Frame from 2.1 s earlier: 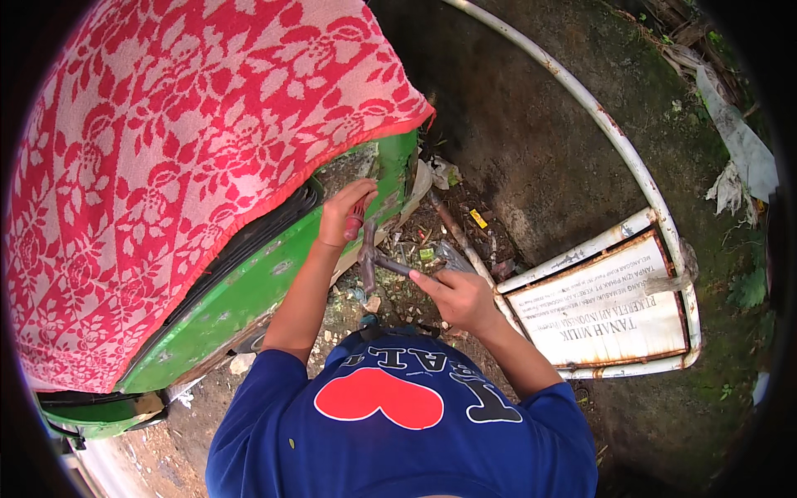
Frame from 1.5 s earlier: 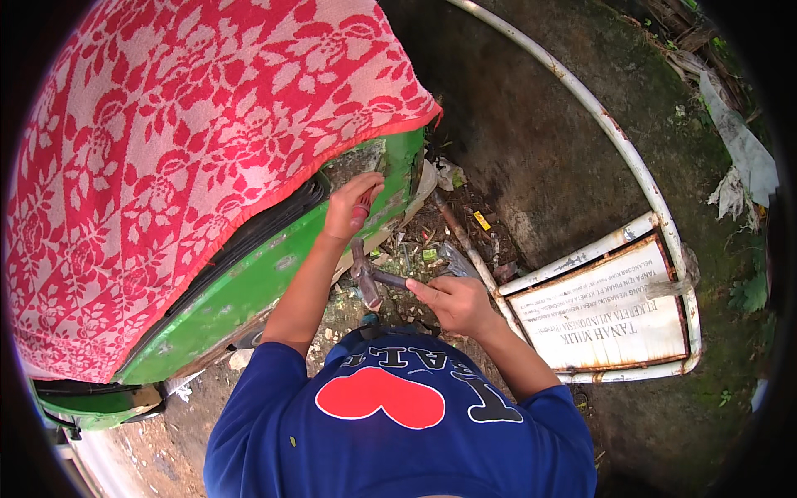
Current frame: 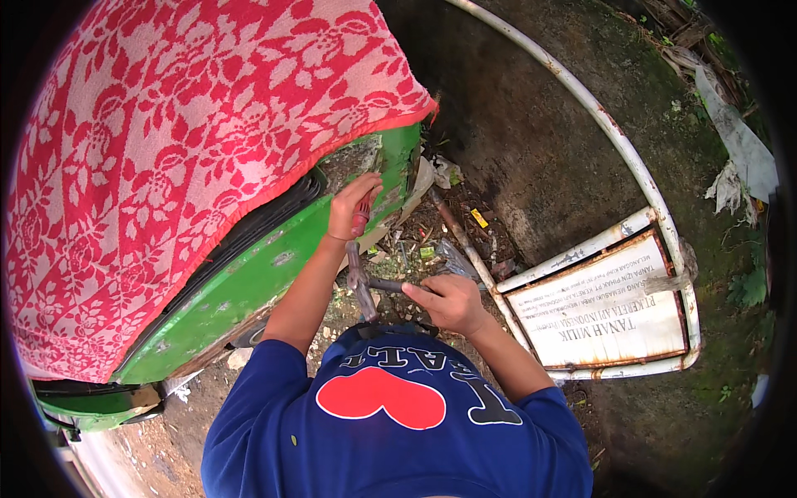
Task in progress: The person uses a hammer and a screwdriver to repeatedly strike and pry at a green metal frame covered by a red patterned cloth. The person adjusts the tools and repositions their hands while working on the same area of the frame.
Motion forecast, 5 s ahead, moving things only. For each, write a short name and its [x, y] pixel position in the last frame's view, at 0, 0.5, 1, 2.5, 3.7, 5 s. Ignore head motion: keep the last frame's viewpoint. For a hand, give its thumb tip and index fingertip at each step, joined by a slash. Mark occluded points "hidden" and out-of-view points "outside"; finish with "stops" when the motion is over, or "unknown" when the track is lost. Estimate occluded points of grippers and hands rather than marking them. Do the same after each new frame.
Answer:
hammer with dark handle: [387, 285] [396, 280] [409, 263] [450, 252] [472, 245] [477, 249]
red-handled screwdriver: [362, 212] [361, 210] [360, 217] [350, 217] [337, 196] [334, 168]
left hand: [378, 189]/[377, 180] [377, 190]/[375, 179] [376, 195]/[376, 185] [373, 191]/[371, 184] [364, 179]/[357, 169] [359, 162]/[354, 154]
right hand: [425, 296]/[401, 283] [426, 293]/[407, 282] [436, 282]/[422, 267] [452, 279]/[456, 253] [468, 273]/[474, 253] [470, 280]/[478, 259]

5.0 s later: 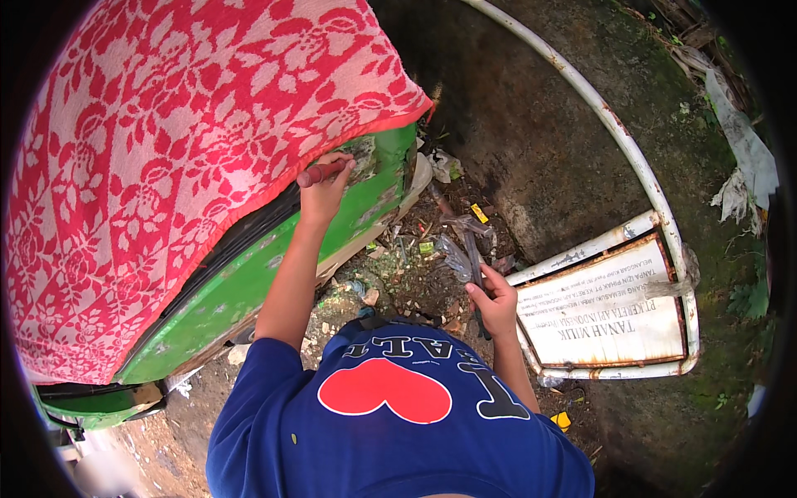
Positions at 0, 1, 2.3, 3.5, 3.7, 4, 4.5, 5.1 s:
hammer with dark handle: [473, 255] [468, 265] [361, 238] [418, 247] [418, 244] [422, 241] [424, 239] [397, 260]
red-handled screwdriver: [326, 171] [328, 187] [343, 177] [349, 201] [341, 208] [339, 208] [358, 207] [379, 198]
left hand: [352, 164]/[347, 156] [350, 169]/[355, 180] [366, 159]/[359, 173] [371, 177]/[366, 189] [366, 185]/[361, 195] [363, 184]/[357, 192] [379, 192]/[370, 190] [392, 184]/[380, 183]
right hand: [466, 287]/[474, 265] [461, 297]/[468, 275] [408, 278]/[381, 248] [432, 280]/[426, 245] [434, 278]/[430, 244] [438, 277]/[434, 242] [439, 276]/[435, 242] [436, 292]/[418, 268]

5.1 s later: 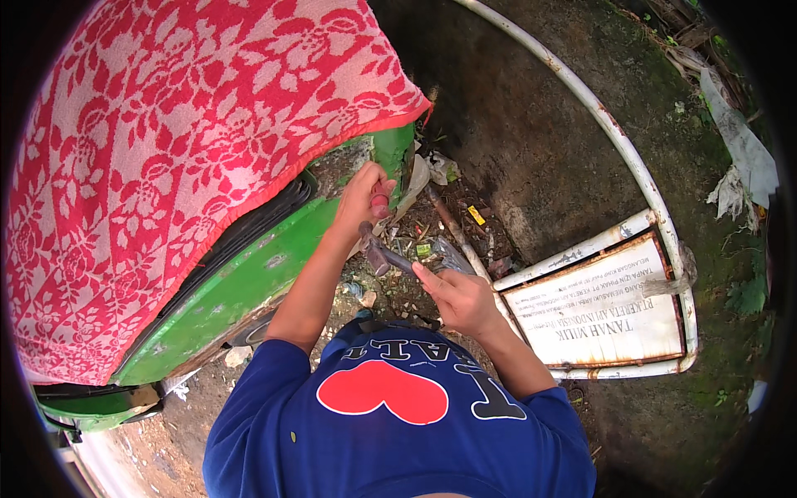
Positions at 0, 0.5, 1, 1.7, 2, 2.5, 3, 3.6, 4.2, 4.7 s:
hammer with dark handle: [397, 260] [423, 261] [421, 261] [450, 253] [456, 250] [457, 248] [452, 251] [382, 243] [400, 252] [430, 288]
red-handled screwdriver: [379, 199] [385, 198] [382, 194] [353, 204] [352, 211] [340, 205] [343, 199] [352, 190] [371, 187] [387, 203]
left hand: [392, 185]/[380, 185] [396, 190]/[386, 182] [394, 183]/[383, 182] [374, 186]/[373, 178] [373, 193]/[373, 178] [367, 188]/[363, 177] [368, 185]/[365, 177] [369, 179]/[369, 171] [373, 191]/[377, 174] [388, 198]/[391, 181]
right hand: [436, 292]/[418, 268] [440, 286]/[433, 260] [441, 281]/[436, 256] [452, 286]/[456, 255] [459, 284]/[463, 254] [461, 283]/[464, 254] [454, 286]/[458, 256] [415, 279]/[395, 246] [416, 283]/[406, 253] [418, 304]/[415, 289]

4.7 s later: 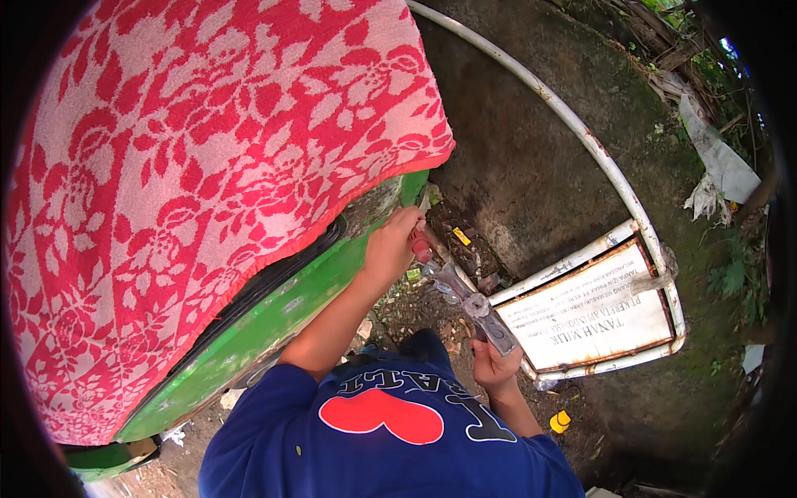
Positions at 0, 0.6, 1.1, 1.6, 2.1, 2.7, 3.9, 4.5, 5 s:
hammer with dark handle: [483, 319] [487, 278] [499, 258] [512, 235] [508, 231] [533, 236] [531, 263] stops
red-handled screwdriver: [417, 239] [385, 274] [414, 260] [437, 246] [439, 247] [456, 207] [446, 220] stops
left hand: [417, 233]/[420, 218] [403, 255]/[402, 253] [426, 251]/[417, 246] [446, 230]/[429, 235] [446, 230]/[432, 235] [455, 206]/[450, 205] [448, 218]/[443, 217] stops
right hand: [471, 334]/[473, 321] [482, 307]/[491, 280] [499, 284]/[500, 261] [518, 259]/[515, 237] [516, 253]/[511, 231] [532, 264]/[534, 238] [529, 289]/[532, 265] [529, 292]/[529, 268] [531, 290]/[534, 264]

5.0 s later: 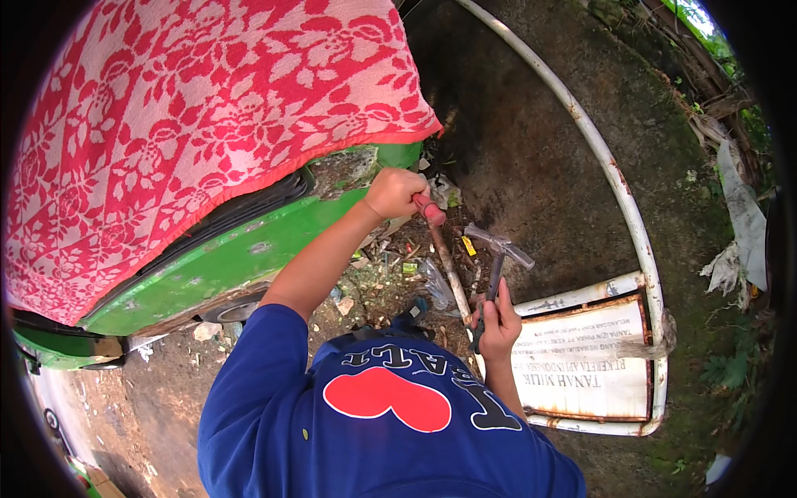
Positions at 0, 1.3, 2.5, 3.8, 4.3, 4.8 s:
hammer with dark handle: [496, 275] [503, 265] [498, 260] [524, 251] [477, 240] [498, 236]
red-handled screwdriver: [421, 202] [422, 196] [420, 197] [436, 188] stops
left hand: [423, 202]/[417, 197] [423, 195]/[418, 192] [424, 196]/[413, 192] [439, 192]/[431, 187] stops
right hand: [486, 305]/[498, 278] [474, 286]/[491, 260] [477, 284]/[496, 258] [495, 270]/[510, 249] [473, 264]/[486, 241] [493, 262]/[507, 240]

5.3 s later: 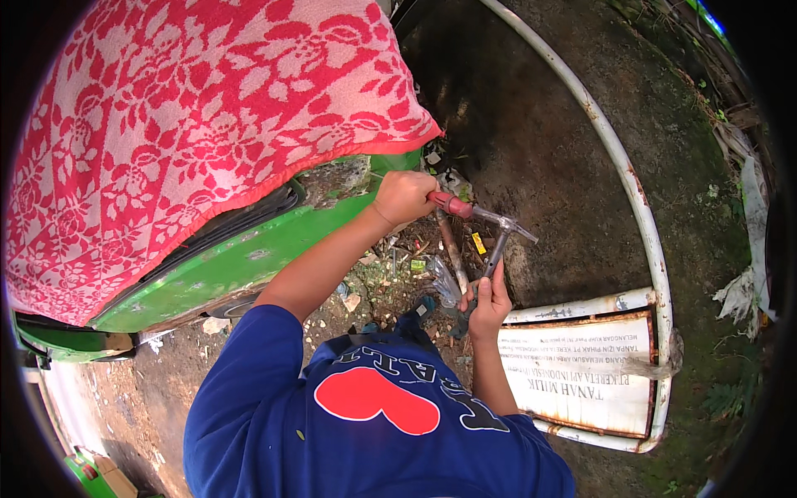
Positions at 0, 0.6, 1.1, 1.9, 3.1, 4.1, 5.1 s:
hammer with dark handle: [496, 254] [531, 255] [530, 258] [532, 258] [513, 254] [491, 257] [481, 258]
red-handled screwdriver: [432, 195] [436, 193] [436, 196] [441, 196] [428, 211] [344, 231] [334, 227]
left hand: [437, 200]/[431, 197] [436, 196]/[430, 194] [437, 196]/[431, 194] [440, 197]/[434, 195] [432, 209]/[424, 205] [361, 218]/[363, 208] [354, 212]/[354, 201]
right hand: [489, 281]/[506, 256] [505, 278]/[522, 255] [507, 278]/[525, 255] [508, 279]/[525, 256] [503, 277]/[516, 255] [483, 282]/[492, 254] [471, 289]/[474, 259]

